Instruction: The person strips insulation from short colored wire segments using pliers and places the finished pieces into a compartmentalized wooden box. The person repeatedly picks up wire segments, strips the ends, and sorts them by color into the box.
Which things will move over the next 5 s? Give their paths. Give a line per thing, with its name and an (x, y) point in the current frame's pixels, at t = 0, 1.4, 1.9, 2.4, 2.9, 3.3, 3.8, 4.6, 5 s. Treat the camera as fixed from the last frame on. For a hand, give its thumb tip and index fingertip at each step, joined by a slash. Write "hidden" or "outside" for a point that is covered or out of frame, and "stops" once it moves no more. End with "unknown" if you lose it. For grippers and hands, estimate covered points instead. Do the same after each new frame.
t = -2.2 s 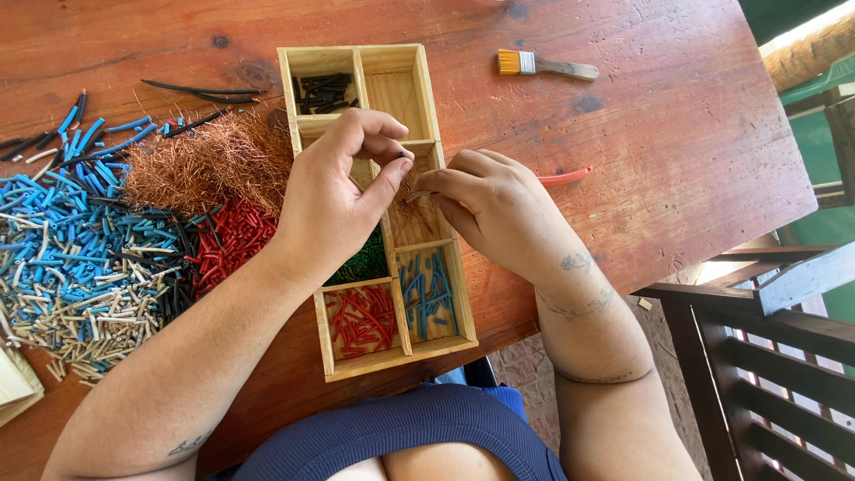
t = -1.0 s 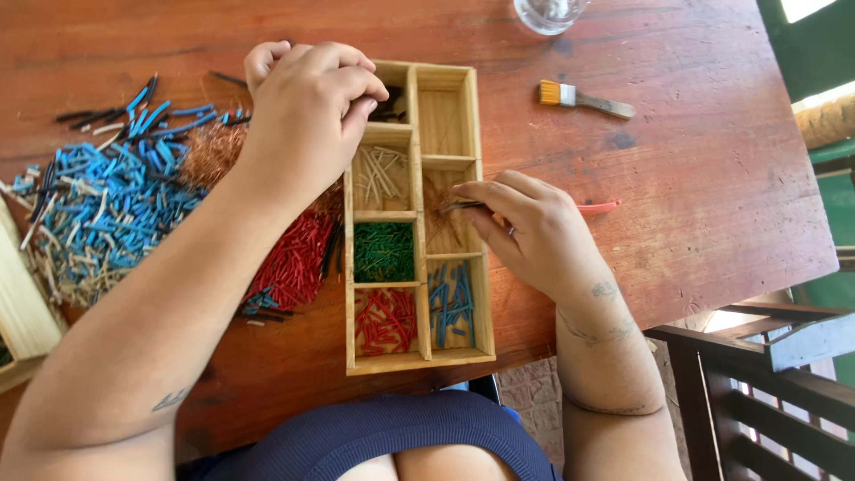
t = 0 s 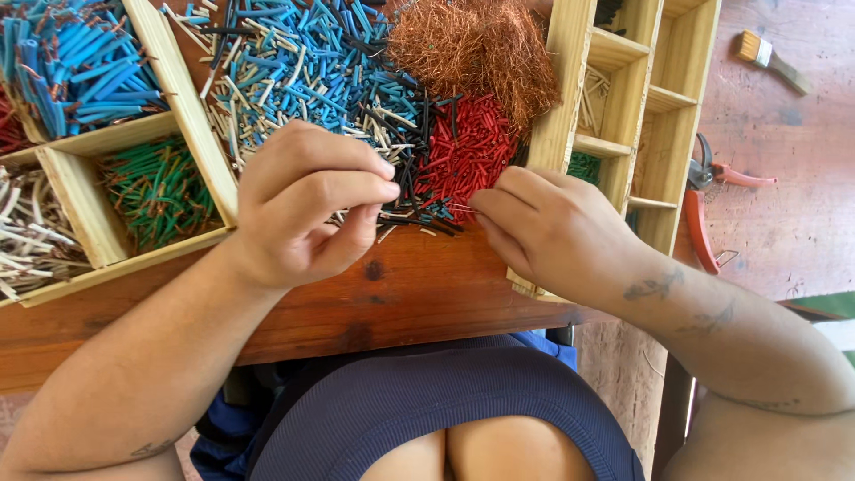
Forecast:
metal tweezers: (462, 208) hidden hidden hidden hidden hidden hidden hidden (435, 196)
short blue wire segment: hidden hidden hidden hidden hidden hidden hidden (405, 211) (376, 205)
left hand: (369, 189)/(392, 194) (365, 149)/(388, 145) (361, 149)/(387, 146) (352, 142)/(375, 142) (338, 131)/(361, 130) (341, 133)/(364, 132) (339, 132)/(362, 132) (344, 137)/(367, 137) (335, 122)/(356, 120)
right hand: (480, 211)/(474, 205) (445, 167)/(432, 162) (439, 226)/(433, 208) (448, 201)/(440, 187) (435, 235)/(430, 220) (420, 220)/(410, 206) (425, 220)/(426, 209) (445, 212)/(440, 209) (434, 196)/(428, 202)

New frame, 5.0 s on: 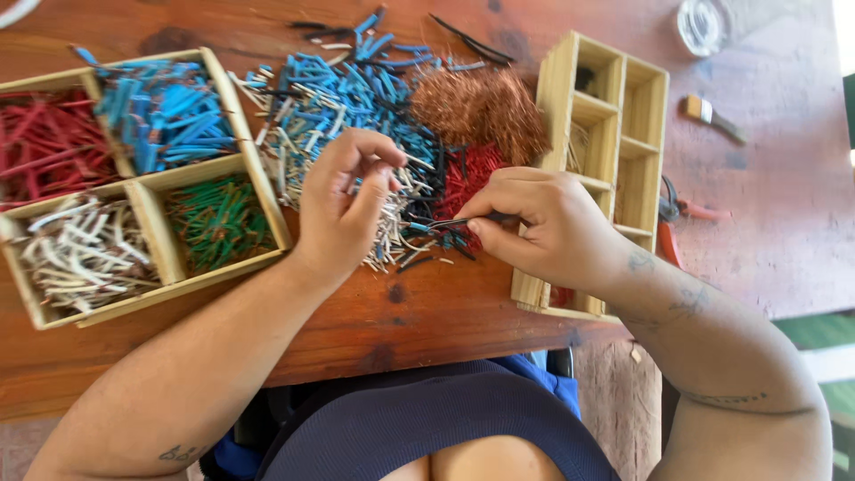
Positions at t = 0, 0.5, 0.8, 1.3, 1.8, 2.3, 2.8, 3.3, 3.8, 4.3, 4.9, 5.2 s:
metal tweezers: (468, 220) (247, 119) (293, 153) (360, 200) (416, 240) (422, 239) (427, 238) (500, 213) (665, 201) (689, 199) (692, 217) (718, 205)
short blue wire segment: (419, 228) (235, 126) hidden hidden hidden hidden hidden hidden hidden hidden hidden hidden
short black wire segment with copper core: hidden hidden hidden hidden hidden hidden (405, 253) (474, 210) (648, 193) (668, 179) (667, 209) (692, 211)
left hand: (381, 165)/(399, 163) (438, 240)/(446, 225) (457, 264)/(465, 236) (442, 254)/(445, 233) (317, 259)/(340, 260) (349, 275)/(372, 273) (343, 269)/(367, 269) (465, 239)/(486, 232) (674, 183)/(688, 169) (686, 189)/(699, 182) (671, 217)/(682, 203) (705, 216)/(714, 205)
right hand: (467, 220)/(461, 226) (258, 114)/(257, 120) (222, 110)/(236, 121) (292, 84)/(267, 77) (436, 240)/(418, 232) (415, 239)/(417, 233) (445, 232)/(434, 228) (519, 215)/(502, 216) (685, 215)/(669, 207) (693, 204)/(681, 187) (675, 212)/(667, 206) (705, 210)/(693, 208)

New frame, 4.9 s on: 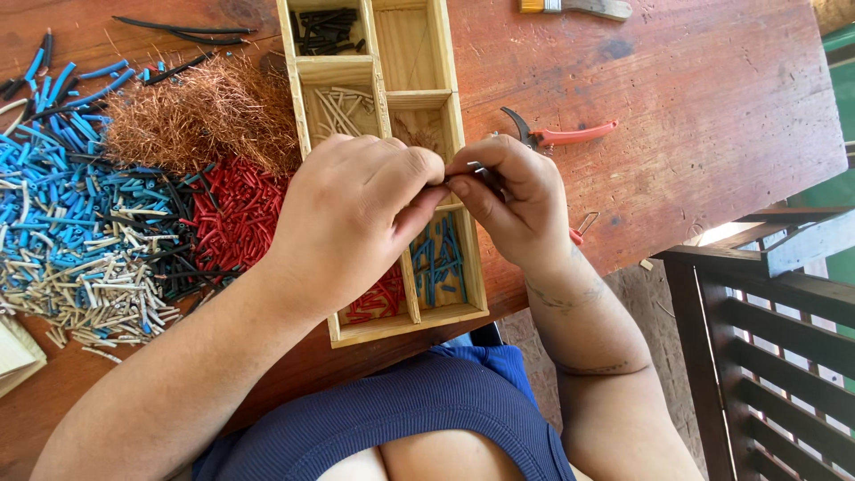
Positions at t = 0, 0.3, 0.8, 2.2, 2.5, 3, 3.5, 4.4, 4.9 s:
metal tweezers: (486, 176) (500, 156) hidden hidden hidden hidden hidden hidden hidden
short black wire segment with copper core: (442, 180) (456, 180) (444, 142) (458, 148) stops
left hand: (446, 190)/(433, 177) (460, 189)/(462, 171) (449, 144)/(450, 136) (457, 148)/(453, 153) (461, 147)/(458, 157) (463, 150)/(458, 153) (464, 156)/(465, 149) (457, 155)/(459, 152) (451, 157)/(455, 157)
right hand: (458, 179)/(454, 169) (479, 171)/(478, 167) (501, 118)/(480, 110) (494, 150)/(474, 136) (495, 157)/(474, 141) (510, 146)/(478, 137) (506, 153)/(481, 139) (500, 149)/(476, 141) (497, 155)/(471, 145)

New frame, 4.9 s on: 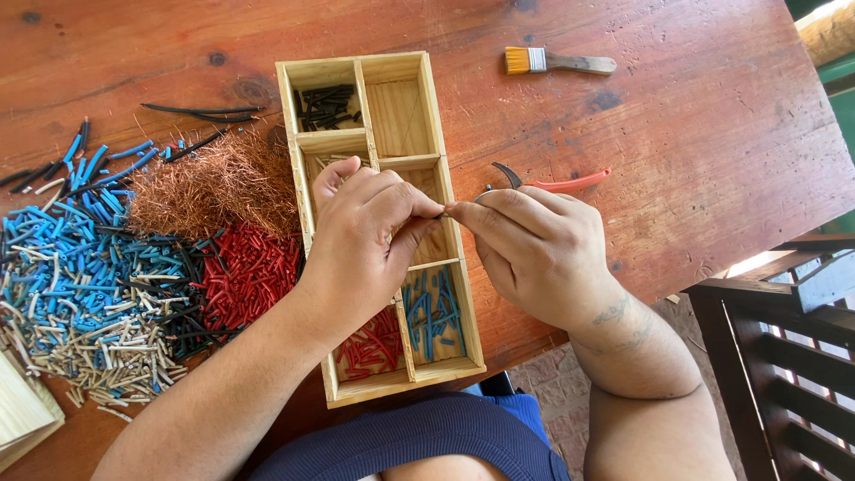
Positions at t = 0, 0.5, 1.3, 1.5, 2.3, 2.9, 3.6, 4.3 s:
left hand: (435, 217)/(438, 218) (448, 219)/(450, 215) (444, 224)/(446, 220) (445, 225)/(446, 214) (452, 220)/(453, 217) (455, 227)/(447, 215) stops
right hand: (475, 217)/(450, 208) (478, 213)/(467, 208) (478, 220)/(457, 216) (486, 213)/(466, 205) (488, 212)/(464, 209) (474, 214)/(465, 204) (468, 229)/(454, 211) (469, 226)/(457, 210)

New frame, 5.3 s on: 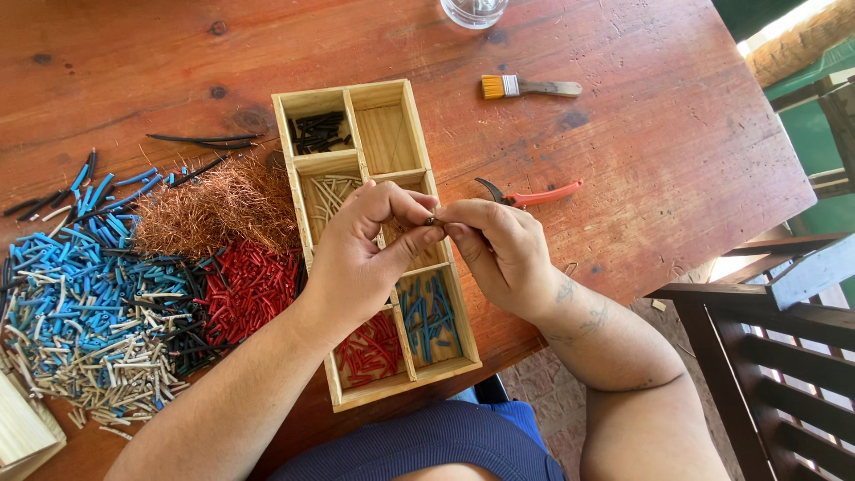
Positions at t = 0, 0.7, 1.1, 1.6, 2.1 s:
right hand: (455, 227)/(447, 212) (458, 228)/(432, 229) (460, 222)/(454, 216) stops

